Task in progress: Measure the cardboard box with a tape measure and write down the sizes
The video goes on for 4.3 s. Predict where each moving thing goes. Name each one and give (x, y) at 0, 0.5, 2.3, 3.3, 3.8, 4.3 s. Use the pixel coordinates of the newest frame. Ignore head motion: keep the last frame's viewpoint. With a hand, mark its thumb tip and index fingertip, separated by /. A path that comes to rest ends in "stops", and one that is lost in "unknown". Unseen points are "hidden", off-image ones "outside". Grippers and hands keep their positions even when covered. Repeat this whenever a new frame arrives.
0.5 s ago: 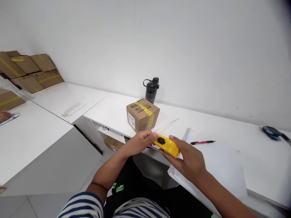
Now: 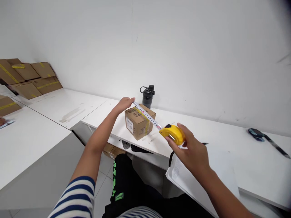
yellow tape measure: (173, 134) (154, 120) (150, 104) (159, 119) (161, 121) (153, 121)
small cardboard box with yellow tape: (140, 121) (140, 121) (140, 121) (143, 122) (130, 126) (133, 126)
left hand: (135, 98)/(131, 106) (136, 107)/(131, 112) (132, 116)/(121, 116) (144, 122)/(136, 112) (128, 138)/(122, 129) (128, 143)/(121, 131)
right hand: (167, 138)/(176, 124) (152, 122)/(153, 113) (156, 105)/(151, 102) (158, 124)/(160, 116) (158, 124)/(165, 119) (150, 124)/(156, 118)

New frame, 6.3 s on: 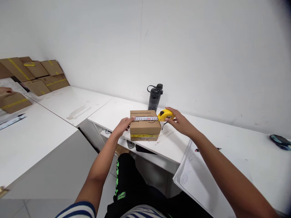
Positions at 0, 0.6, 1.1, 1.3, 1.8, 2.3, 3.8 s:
yellow tape measure: (166, 115) (179, 178) (191, 153) (194, 150) (194, 151) stops
red and black pen: (208, 149) (208, 149) (208, 149) (208, 149) (225, 131) (231, 121) (219, 133)
left hand: (134, 116)/(131, 123) (160, 181)/(174, 154) (199, 159)/(191, 152) (201, 154)/(196, 147) (200, 158)/(198, 152) (199, 157)/(198, 152) (202, 157)/(199, 154)
right hand: (166, 118)/(165, 108) (188, 181)/(186, 168) (211, 156)/(198, 144) (221, 148)/(215, 139) (209, 123)/(205, 128) (211, 120)/(211, 120) (203, 129)/(202, 135)

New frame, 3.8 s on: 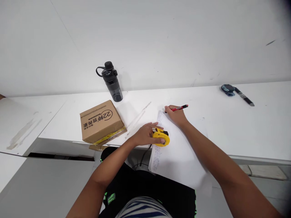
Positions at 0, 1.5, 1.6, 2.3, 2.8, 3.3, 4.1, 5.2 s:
yellow tape measure: (161, 137) (161, 136) (161, 136) (160, 136) (159, 138) (157, 135) (143, 165) (132, 172)
red and black pen: (177, 108) (177, 108) (178, 109) (182, 107) (187, 106) (174, 112) (179, 122) (179, 122)
left hand: (166, 143)/(164, 138) (166, 141)/(164, 130) (166, 141)/(164, 130) (165, 141)/(164, 130) (164, 142)/(161, 134) (163, 141)/(159, 133) (150, 191)/(142, 149) (112, 168)/(110, 165)
right hand: (165, 107)/(166, 113) (166, 107)/(167, 113) (166, 107)/(168, 113) (170, 103)/(168, 109) (180, 97)/(172, 104) (180, 113)/(180, 107) (159, 164)/(134, 144) (128, 174)/(130, 157)

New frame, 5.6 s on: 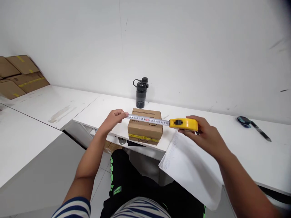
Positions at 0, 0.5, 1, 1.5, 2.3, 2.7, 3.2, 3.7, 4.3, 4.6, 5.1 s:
yellow tape measure: (183, 124) (173, 120) (158, 147) (149, 136) (176, 126) (169, 150) (162, 154) (150, 148) (151, 131) (155, 123) (181, 154)
small cardboard box with yellow tape: (145, 127) (145, 127) (145, 127) (145, 127) (145, 127) (145, 127) (145, 127) (145, 127) (145, 127) (144, 131) (150, 119)
left hand: (129, 115)/(123, 121) (136, 118)/(131, 125) (141, 99)/(137, 104) (153, 109)/(147, 112) (129, 118)/(125, 114) (147, 115)/(149, 125) (157, 105)/(145, 111) (154, 109)/(145, 113) (155, 104)/(148, 108) (151, 112)/(148, 112) (150, 127)/(149, 111)
right hand: (179, 131)/(183, 119) (171, 124)/(172, 110) (153, 150)/(158, 131) (141, 137)/(152, 124) (171, 127)/(178, 122) (160, 150)/(187, 146) (151, 156)/(179, 145) (138, 152)/(153, 136) (143, 133)/(155, 122) (151, 125)/(161, 116) (170, 158)/(190, 146)

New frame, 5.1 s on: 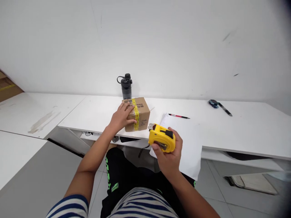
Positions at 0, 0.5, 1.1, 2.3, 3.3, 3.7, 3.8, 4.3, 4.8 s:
yellow tape measure: (162, 138) (155, 139) (164, 125) stops
red and black pen: (179, 116) (179, 116) (176, 109) (179, 114) stops
left hand: (136, 121)/(134, 106) (160, 138)/(160, 135) (168, 125)/(162, 123) stops
right hand: (153, 143)/(169, 130) (166, 145)/(159, 137) (180, 110)/(179, 108) (171, 112)/(170, 116) stops

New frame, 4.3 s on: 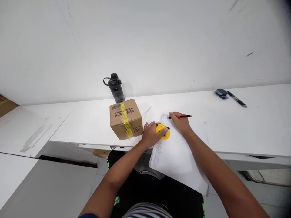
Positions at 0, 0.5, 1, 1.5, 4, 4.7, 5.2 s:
yellow tape measure: (163, 131) (162, 131) (163, 132) (161, 133) (169, 133) (166, 143) (117, 138)
red and black pen: (180, 117) (181, 117) (183, 117) (179, 118) (175, 123) stops
left hand: (167, 128)/(160, 131) (166, 129)/(160, 130) (166, 129)/(160, 130) (164, 130)/(160, 130) (169, 129)/(164, 132) (175, 149)/(165, 139) (109, 148)/(110, 130)

